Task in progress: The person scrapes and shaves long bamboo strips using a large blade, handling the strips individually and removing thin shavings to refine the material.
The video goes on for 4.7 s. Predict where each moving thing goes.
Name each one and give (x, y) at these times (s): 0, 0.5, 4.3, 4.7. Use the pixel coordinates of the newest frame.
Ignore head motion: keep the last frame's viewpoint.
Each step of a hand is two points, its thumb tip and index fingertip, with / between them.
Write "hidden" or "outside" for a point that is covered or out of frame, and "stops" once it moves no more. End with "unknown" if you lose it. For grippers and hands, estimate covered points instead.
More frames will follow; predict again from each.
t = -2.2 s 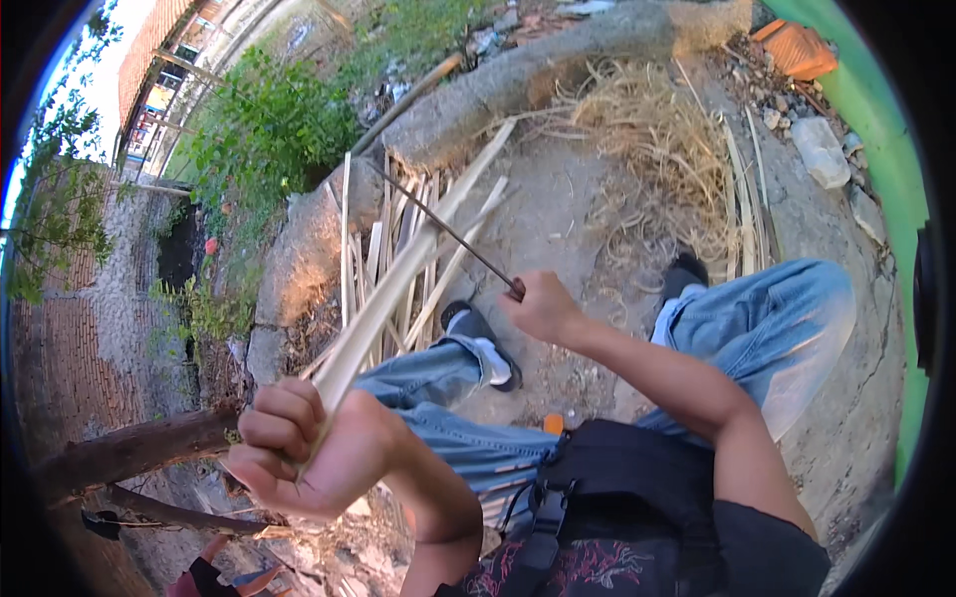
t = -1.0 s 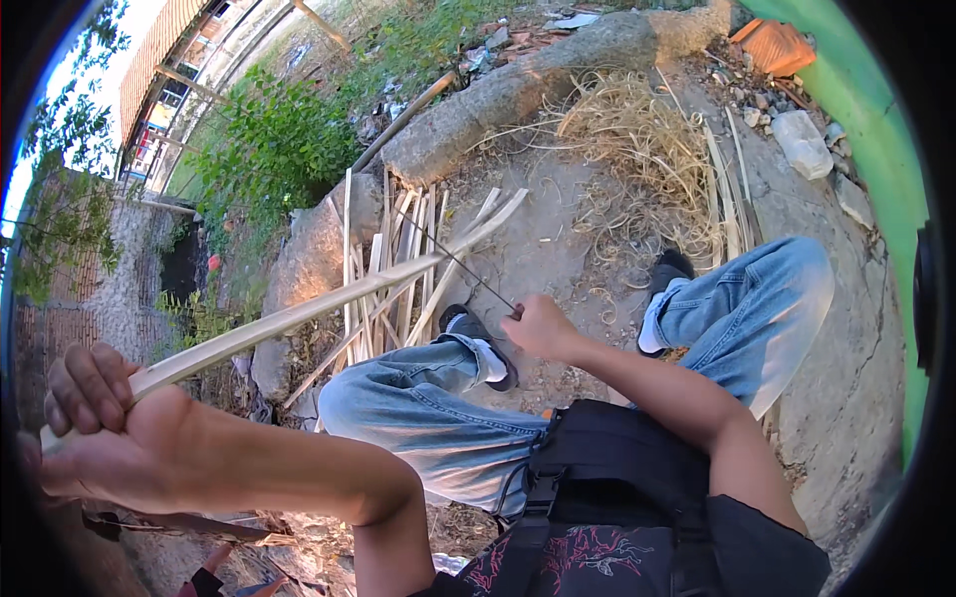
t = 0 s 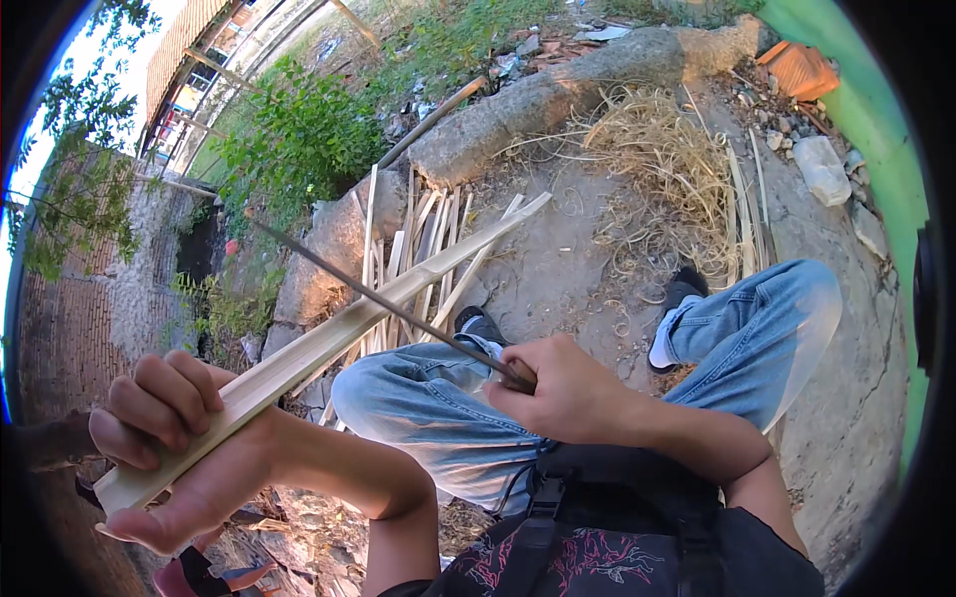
large knife with wooden handle: (411, 319) (503, 271) (561, 283) (573, 277)
left hand: (113, 523)/(156, 450) (65, 460)/(114, 463) unknown
right hand: (501, 380)/(521, 383) (544, 322)/(559, 329) (563, 317)/(571, 322) (577, 314)/(587, 319)

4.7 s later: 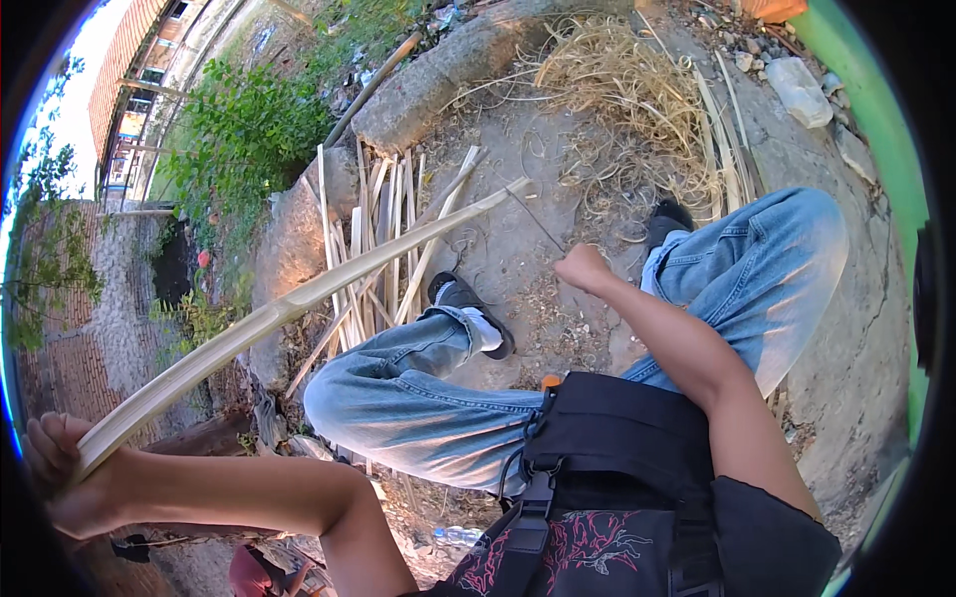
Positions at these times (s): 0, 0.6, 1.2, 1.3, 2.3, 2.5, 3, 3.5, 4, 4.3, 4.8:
long bamboo strip: hidden (286, 300) (296, 290) (291, 300) (291, 288) (298, 286) (307, 292) (299, 263) (362, 309) (441, 188) (789, 72)
large knife with wooden handle: (541, 225) (376, 290) (468, 277) (456, 249) (411, 252) (383, 272) (519, 244) (586, 257) (598, 136) (710, 105) (851, 127)
right hand: (550, 264)/(563, 267) (469, 338)/(489, 340) (486, 312)/(498, 322) (494, 304)/(508, 311) (468, 311)/(484, 318) (467, 321)/(481, 326) (519, 279)/(531, 286) (566, 257)/(576, 268) (543, 154)/(544, 168) (631, 87)/(642, 97) (769, 68)/(786, 107)

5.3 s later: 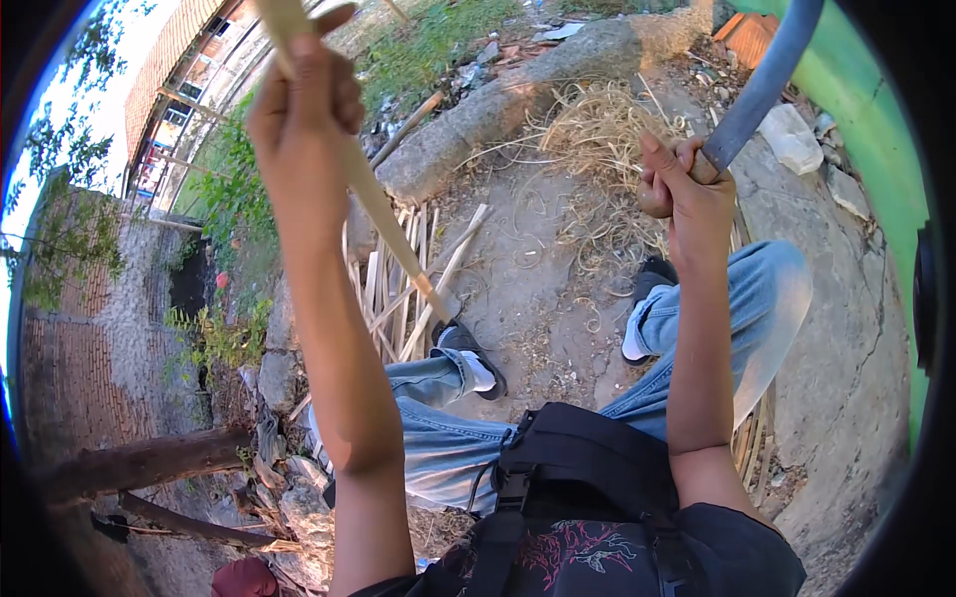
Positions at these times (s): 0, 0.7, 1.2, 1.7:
long bamboo strip: (356, 167) (264, 294) (300, 374) (319, 373)
large knife with wooden handle: (747, 110) (485, 209) (440, 269) (379, 326)
left hand: (318, 37)/(362, 27) (258, 296)/(271, 265) (175, 436)/(224, 433) (194, 453)/(244, 457)
right hand: (658, 136)/(686, 163) (501, 257)/(539, 279) (484, 299)/(527, 328) (441, 352)/(486, 380)

